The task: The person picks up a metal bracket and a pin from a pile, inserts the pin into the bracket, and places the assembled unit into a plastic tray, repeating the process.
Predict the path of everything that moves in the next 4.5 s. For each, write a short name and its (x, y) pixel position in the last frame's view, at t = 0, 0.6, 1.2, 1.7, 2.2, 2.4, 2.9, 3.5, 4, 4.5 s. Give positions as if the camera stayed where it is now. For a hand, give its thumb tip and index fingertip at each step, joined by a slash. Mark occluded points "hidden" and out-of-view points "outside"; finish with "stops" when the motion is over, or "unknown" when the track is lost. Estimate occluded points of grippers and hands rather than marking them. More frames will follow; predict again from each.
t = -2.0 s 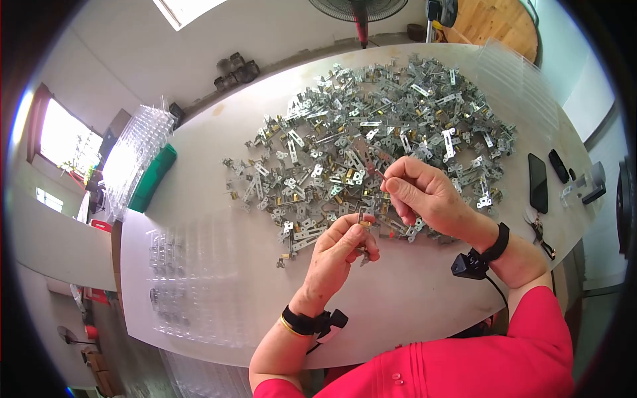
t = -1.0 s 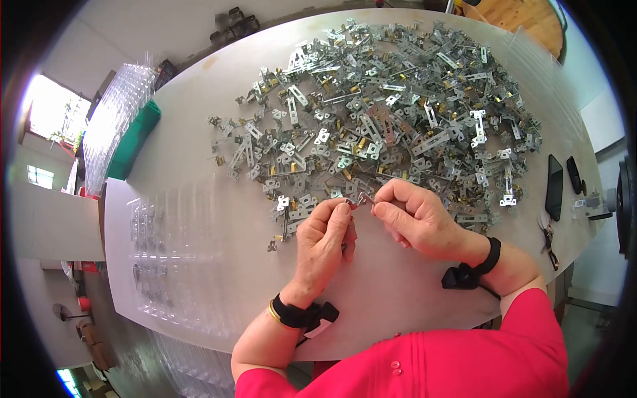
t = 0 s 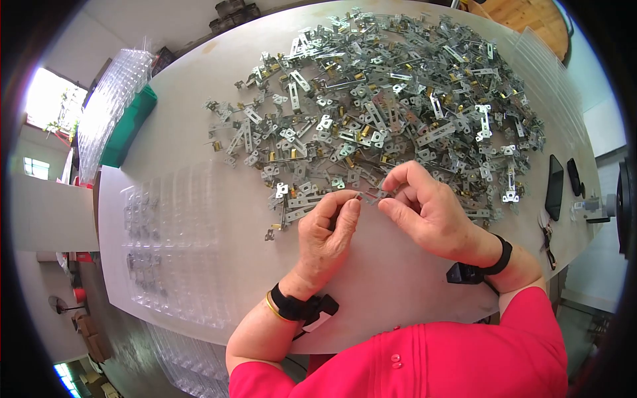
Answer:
metal bracket with brass rollers: (354, 203) (362, 221) (347, 216) (358, 212) (375, 219) (381, 226) (363, 228) (364, 194) (358, 218) (363, 227)
thin metal pin: (372, 197) (378, 204) (379, 194) (384, 198) (378, 201) (386, 198) (394, 212) (409, 164) (394, 181) (380, 211)
left hand: (356, 204)/(357, 197) (375, 221)/(374, 211) (339, 197)/(357, 198) (352, 208)/(362, 203) (367, 223)/(371, 217) (372, 227)/(376, 223) (360, 215)/(372, 216) (338, 211)/(353, 179) (334, 206)/(355, 196) (353, 213)/(368, 216)
right hand: (389, 204)/(391, 190) (391, 208)/(393, 202) (394, 207)/(397, 201) (396, 207)/(400, 199) (405, 208)/(389, 211) (401, 210)/(394, 215) (401, 219)/(402, 213) (414, 174)/(404, 179) (402, 194)/(404, 194) (395, 220)/(397, 215)

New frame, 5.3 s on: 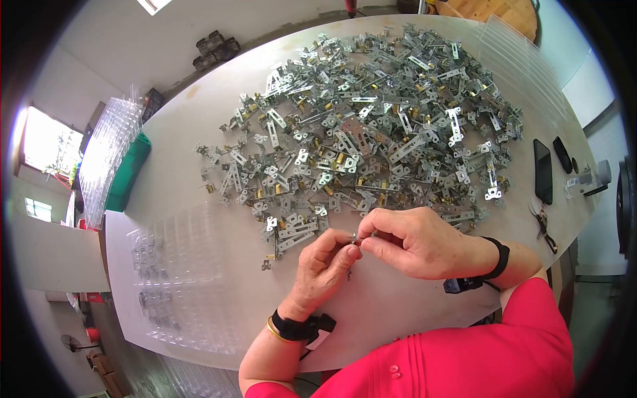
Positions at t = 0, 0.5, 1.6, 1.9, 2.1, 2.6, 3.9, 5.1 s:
metal bracket with brass rollers: (352, 254) (349, 250) (348, 250) (357, 251) (361, 250) (367, 252) (365, 234) (355, 237)
thin metal pin: (357, 239) (368, 209) (362, 226) (358, 228) (357, 232) (358, 235) (370, 196) (365, 236)
left hand: (355, 246)/(356, 243) (348, 245)/(356, 245) (341, 245)/(351, 243) (352, 251)/(355, 248) (356, 255)/(359, 248) (368, 263)/(360, 259) (355, 252)/(361, 240) (358, 250)/(350, 232)
right hand: (372, 246)/(368, 236) (381, 223)/(382, 214) (379, 230)/(384, 223) (382, 227)/(374, 220) (377, 229)/(366, 232) (374, 239)/(372, 234) (382, 204)/(384, 199) (378, 243)/(382, 240)

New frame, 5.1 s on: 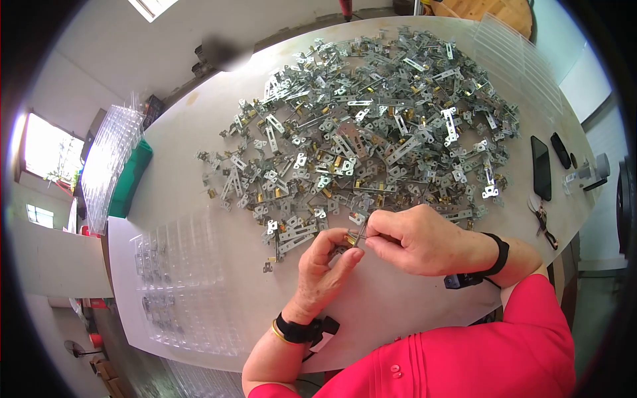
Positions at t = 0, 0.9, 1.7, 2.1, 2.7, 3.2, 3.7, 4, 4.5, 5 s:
metal bracket with brass rollers: (353, 238) (363, 237) (228, 240) (191, 284) (165, 316) (170, 314) hidden hidden hidden hidden
thin metal pin: (362, 237) (366, 213) (353, 288) (356, 303) (363, 312) stops
left hand: (357, 251)/(349, 233) (365, 249)/(356, 227) (236, 234)/(228, 228) (157, 279)/(154, 278) (175, 321)/(171, 321) (182, 320)/(177, 321) (179, 319)/(172, 319) (238, 280)/(227, 274) (283, 256)/(275, 255) (286, 260)/(282, 261)
right hand: (376, 243)/(379, 240) (377, 219)/(376, 215) (367, 286)/(365, 281) (368, 301)/(371, 295) (372, 310)/(374, 302) stops

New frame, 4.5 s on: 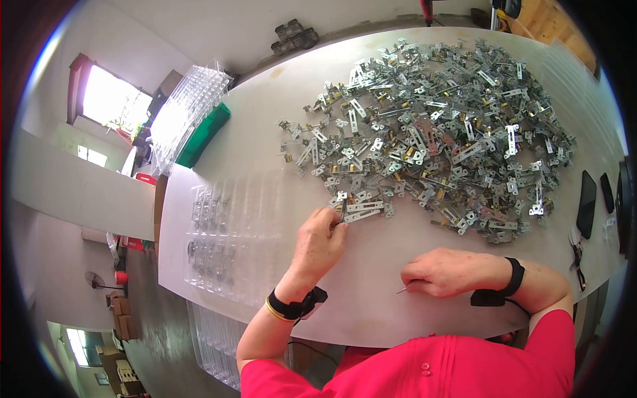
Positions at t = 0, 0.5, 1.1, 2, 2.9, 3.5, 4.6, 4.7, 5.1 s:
metal bracket with brass rollers: (342, 211) (351, 206) (418, 192) (440, 215) (407, 221) (405, 206) (412, 216) (413, 218) (418, 226)
thin metal pin: (402, 291) (402, 291) (442, 227) (443, 191) (425, 212) (421, 203) (426, 209) (428, 202) (445, 203)
left hand: (344, 225)/(337, 223) (350, 224)/(346, 225) (409, 215)/(412, 210) (435, 228)/(433, 214) (404, 202)/(420, 209) (399, 200)/(409, 203) (411, 218)/(413, 215) (411, 224)/(413, 218) (412, 224)/(421, 223)
right hand: (411, 290)/(415, 284) (411, 291)/(416, 284) (453, 240)/(454, 236) (452, 199)/(450, 204) (433, 215)/(436, 220) (433, 214)/(436, 197) (437, 219)/(436, 217) (438, 214)/(437, 212) (454, 215)/(452, 212)

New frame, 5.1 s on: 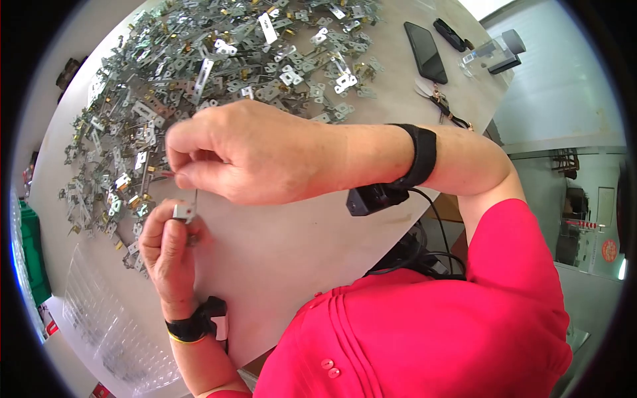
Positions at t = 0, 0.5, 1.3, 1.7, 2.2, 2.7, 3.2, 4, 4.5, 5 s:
metal bracket with brass rollers: (186, 214) (215, 237) (210, 243) (215, 244) (216, 242) (220, 237) (225, 236) (236, 214) (250, 226) (231, 228)
thin metal pin: (169, 174) (181, 203) (197, 204) (206, 203) (210, 200) (213, 200) (219, 200) (221, 196) (223, 204) (223, 204)
left hand: (171, 222)/(189, 207) (188, 240)/(219, 232) (193, 243)/(223, 230) (203, 243)/(232, 233) (206, 240)/(233, 233) (211, 236)/(236, 235) (217, 237)/(240, 234) (233, 224)/(233, 217) (252, 242)/(244, 229) (242, 302)/(237, 294)
right hand: (188, 180)/(193, 174) (187, 209)/(188, 209) (365, 253)/(371, 252) (430, 295)/(427, 291) (387, 293)/(367, 285) (387, 296)/(388, 290) (406, 297)/(403, 290) (402, 295)/(399, 286) (403, 292)/(396, 283) (401, 288)/(394, 282)

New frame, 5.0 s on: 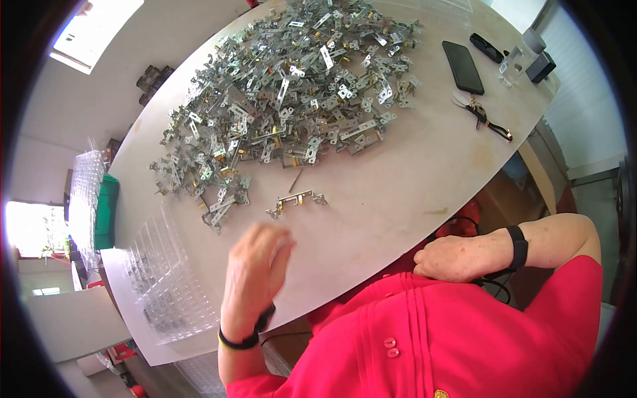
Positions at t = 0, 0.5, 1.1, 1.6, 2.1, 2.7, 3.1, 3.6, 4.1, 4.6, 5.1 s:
metal bracket with brass rollers: (297, 199) (297, 199) (297, 199) (297, 199) (297, 199) (297, 199) (297, 199) (297, 201) (291, 216) (282, 201) (261, 179)
thin metal pin: (296, 180) (296, 180) (296, 180) (296, 180) (296, 180) (296, 180) (296, 180) (285, 182) (285, 188) (266, 174) (241, 123)
left hand: (289, 244)/(287, 236) (323, 347)/(318, 343) (330, 361)/(320, 347) (338, 345)/(336, 328) (364, 321)/(353, 311) (320, 265)/(313, 263) (270, 192)/(264, 190) (284, 203)/(279, 195) (284, 220)/(277, 205) (279, 216)/(270, 205) (254, 171)/(261, 158)
right hand: (435, 280)/(429, 275) (433, 275)/(433, 269) (437, 277)/(434, 273) (448, 278)/(439, 271) (466, 285)/(462, 278) (321, 231)/(307, 203) (192, 176)/(196, 180) (290, 175)/(292, 170) (290, 180)/(292, 176) (271, 170)/(267, 163) (240, 117)/(233, 114)

